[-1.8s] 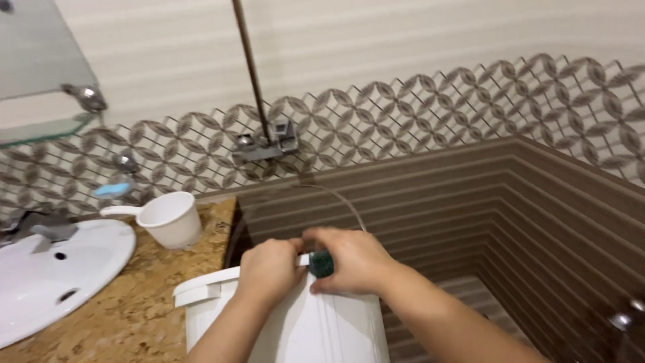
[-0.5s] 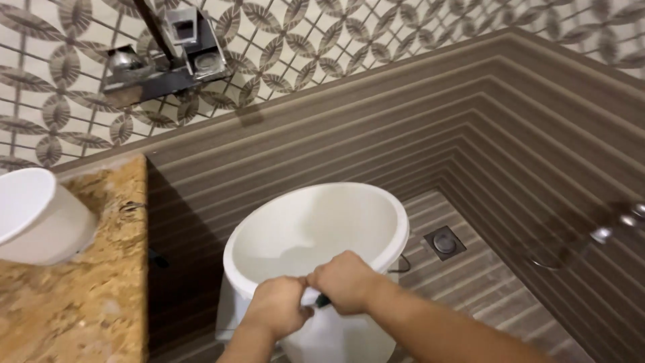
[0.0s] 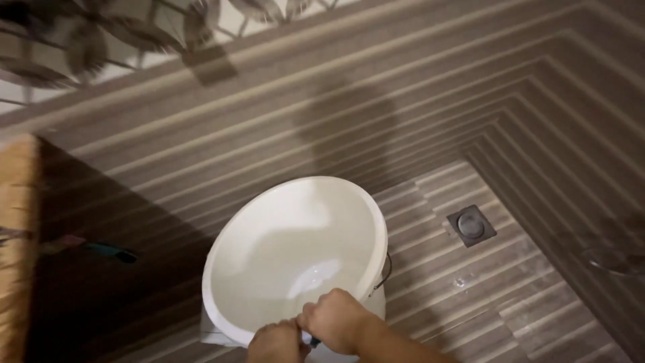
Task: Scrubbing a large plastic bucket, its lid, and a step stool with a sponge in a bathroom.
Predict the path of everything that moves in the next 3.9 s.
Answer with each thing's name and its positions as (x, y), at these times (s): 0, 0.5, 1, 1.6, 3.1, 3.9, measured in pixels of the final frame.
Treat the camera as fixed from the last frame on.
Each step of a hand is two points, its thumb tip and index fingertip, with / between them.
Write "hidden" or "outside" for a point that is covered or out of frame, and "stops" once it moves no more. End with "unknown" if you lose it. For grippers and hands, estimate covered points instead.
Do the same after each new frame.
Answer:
large white plastic bucket: (295, 262) (276, 267) (284, 271) (261, 219) stops
dark green scouring sponge: (314, 342) (315, 349) (315, 355) (329, 245) outside hidden
left hand: (304, 351)/(295, 329) outside (296, 326)/(285, 298) (263, 253)/(239, 218) outside outside
right hand: (318, 330)/(315, 328) (310, 344)/(307, 337) (325, 344)/(321, 340) (275, 255)/(272, 237) outside unknown

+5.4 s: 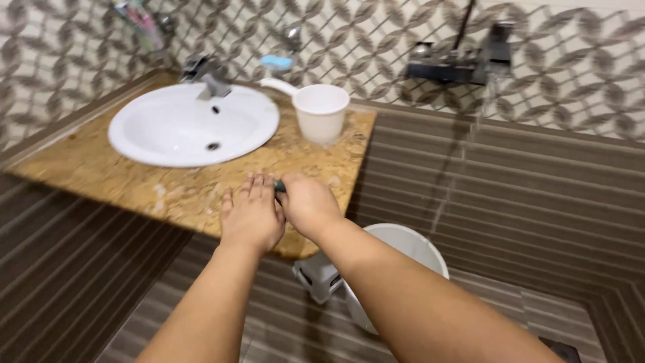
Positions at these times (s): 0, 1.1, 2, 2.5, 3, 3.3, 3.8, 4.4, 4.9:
dark green scouring sponge: (279, 187) (217, 330) (316, 314) (355, 301) (323, 334) outside (285, 293) (276, 187) (325, 186)
white plastic step stool: (317, 276) (317, 276) (317, 276) (329, 255) (292, 301) (254, 326) (156, 198) (241, 125) (283, 142)
left hand: (277, 206)/(268, 174) (214, 345)/(208, 322) (309, 334)/(302, 331) (316, 328)/(302, 323) (295, 336)/(265, 331) (257, 335)/(207, 327) (183, 256)/(132, 182) (229, 167)/(233, 105) (292, 158)/(303, 110)
right hand: (280, 193)/(286, 189) (222, 342)/(220, 327) (320, 322)/(310, 299) (341, 301)/(328, 280) (311, 351)/(304, 337) (297, 358)/(290, 359) (229, 256)/(221, 254) (284, 194)/(278, 185) (332, 194)/(329, 186)

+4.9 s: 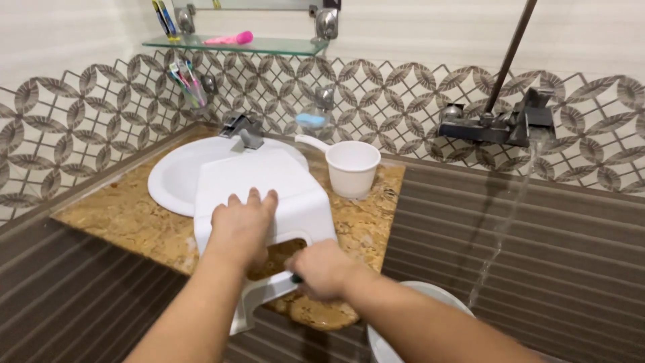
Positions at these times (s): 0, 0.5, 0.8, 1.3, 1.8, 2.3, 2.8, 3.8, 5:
dark green scouring sponge: (296, 278) (330, 234) (348, 211) (357, 157) (347, 136) hidden hidden hidden (324, 108)
white plastic step stool: (264, 217) (261, 211) (252, 217) (242, 201) (242, 201) (242, 201) (242, 201) (242, 201) (276, 215)
left hand: (251, 249)/(271, 192) (296, 229)/(298, 186) (317, 215)/(311, 195) (350, 153)/(343, 135) (355, 168)/(329, 137) (352, 185)/(335, 146) (355, 191)/(338, 161) (360, 189)/(336, 160) (305, 142)/(294, 123)
right hand: (303, 289)/(301, 279) (339, 237)/(332, 238) (342, 220)/(346, 209) (360, 152)/(365, 143) (356, 141)/(355, 135) (342, 188)/(339, 191) (338, 199)/(337, 198) (340, 178)/(339, 181) (331, 98)/(330, 99)

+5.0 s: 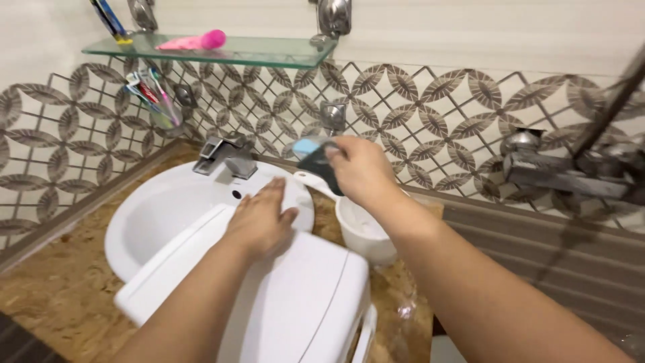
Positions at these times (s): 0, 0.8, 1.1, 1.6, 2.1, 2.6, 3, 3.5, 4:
dark green scouring sponge: (321, 166) (261, 293) (271, 306) (282, 275) (262, 235) (277, 243) (244, 280) (248, 257) (282, 308)
white plastic step stool: (262, 292) (267, 291) (270, 298) (292, 291) (323, 307) (310, 301) (314, 300) (308, 295) (299, 283)
left hand: (295, 210)/(280, 177) (212, 285)/(230, 257) (221, 292)/(228, 255) (221, 266)/(242, 246) (238, 235)/(244, 215) (234, 230)/(244, 216) (248, 240)/(258, 218) (246, 233)/(254, 212) (262, 261)/(279, 238)
right hand: (331, 152)/(330, 149) (245, 288)/(285, 240) (243, 274)/(271, 248) (240, 285)/(275, 253) (227, 257)/(257, 223) (247, 243)/(272, 221) (218, 292)/(235, 259) (213, 266)/(241, 233) (249, 311)/(279, 293)

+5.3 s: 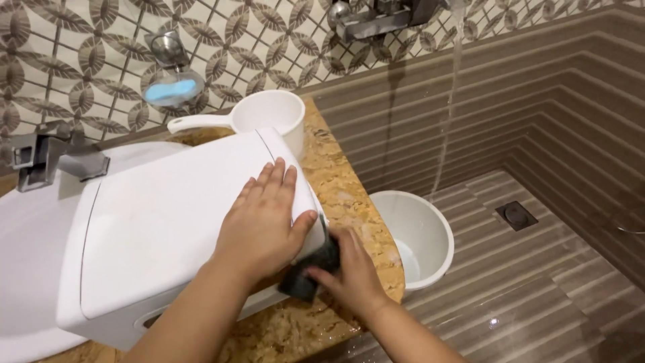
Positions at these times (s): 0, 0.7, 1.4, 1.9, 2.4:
dark green scouring sponge: (310, 270) (319, 281) (230, 211) (237, 196) (128, 246)
white plastic step stool: (186, 232) (179, 234) (178, 236) (177, 222) (186, 222)
left hand: (310, 209)/(287, 164) (303, 207)/(280, 165) (146, 234)/(157, 198) (151, 266)/(149, 208) (86, 225)/(125, 200)
right hand: (305, 269)/(326, 227) (321, 276)/(329, 249) (180, 224)/(209, 188) (207, 211)/(221, 175) (102, 291)/(96, 245)

